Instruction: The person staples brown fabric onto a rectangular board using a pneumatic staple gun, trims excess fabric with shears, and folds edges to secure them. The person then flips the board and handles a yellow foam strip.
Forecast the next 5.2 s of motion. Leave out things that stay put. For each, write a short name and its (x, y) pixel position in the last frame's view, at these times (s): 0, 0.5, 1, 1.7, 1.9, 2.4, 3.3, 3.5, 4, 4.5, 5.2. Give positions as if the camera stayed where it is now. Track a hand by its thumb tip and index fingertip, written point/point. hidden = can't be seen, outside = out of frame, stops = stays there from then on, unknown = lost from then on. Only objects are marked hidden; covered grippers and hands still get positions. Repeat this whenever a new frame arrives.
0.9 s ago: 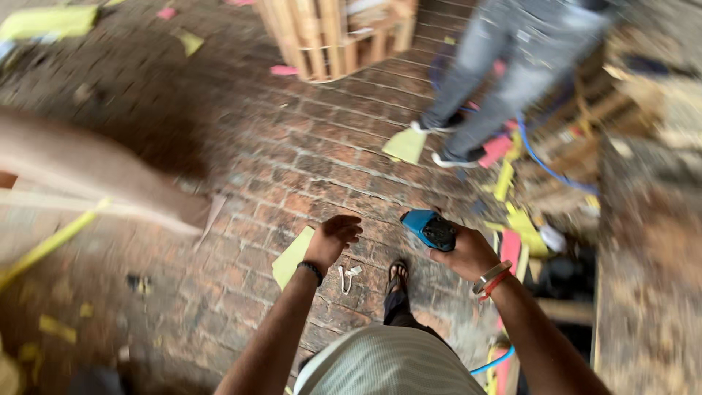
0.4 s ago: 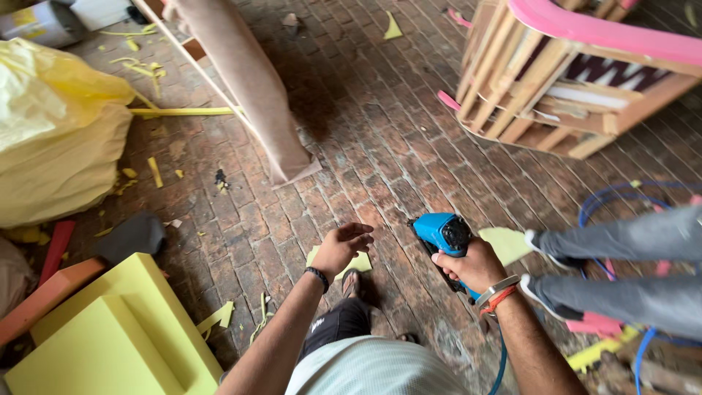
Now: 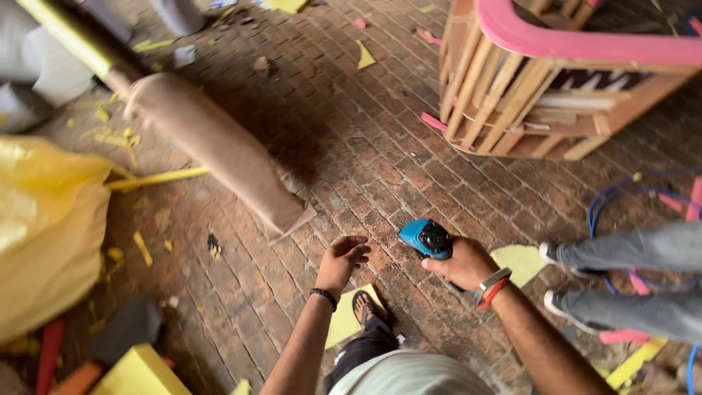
blue pneumatic staple gun: (428, 239) (645, 347) outside outside outside hidden hidden hidden hidden hidden hidden
large brown board with yellow foam edge: (165, 115) (165, 115) (165, 115) (165, 115) (165, 115) (165, 115) (165, 115) (165, 115) (165, 115) (70, 51) (90, 51)
left hand: (361, 247)/(365, 242) (487, 280)/(493, 276) outside outside (566, 386)/(568, 375) (444, 223)/(445, 216) (261, 69)/(263, 69) (202, 53)/(198, 56) (69, 29)/(27, 28) (65, 49)/(53, 62) (84, 49)/(83, 67)
right hand: (425, 264)/(436, 262) (536, 340)/(546, 340) outside outside outside (443, 231)/(443, 210) (283, 62)/(280, 58) (245, 39)/(239, 35) (134, 6)/outside (29, 14)/outside (39, 7)/(23, 7)

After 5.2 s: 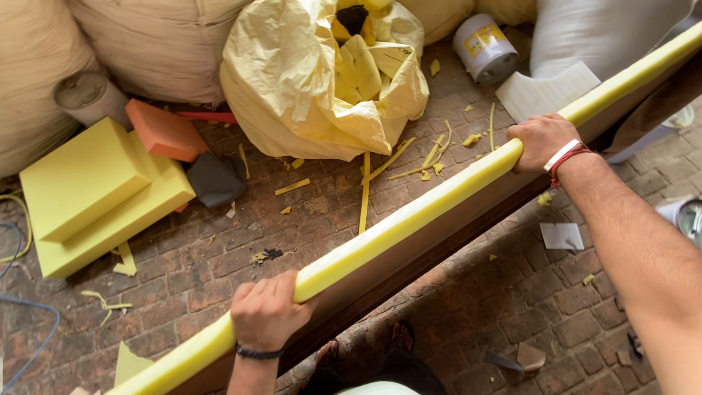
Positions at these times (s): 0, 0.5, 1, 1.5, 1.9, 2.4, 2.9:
large brown board with yellow foam edge: (411, 241) (350, 288) (317, 291) (368, 297) (391, 304) (447, 387) (437, 372)
left hand: (323, 284)/(291, 279) (189, 316)/(161, 311) (173, 252)/(152, 240) (246, 209)/(243, 195) (262, 202)/(268, 170) outside/(376, 344) (386, 382)/(376, 335)
right hand: (514, 168)/(514, 148) (447, 237)/(456, 226) (429, 316)/(450, 310) outside (446, 389)/(478, 382) outside outside

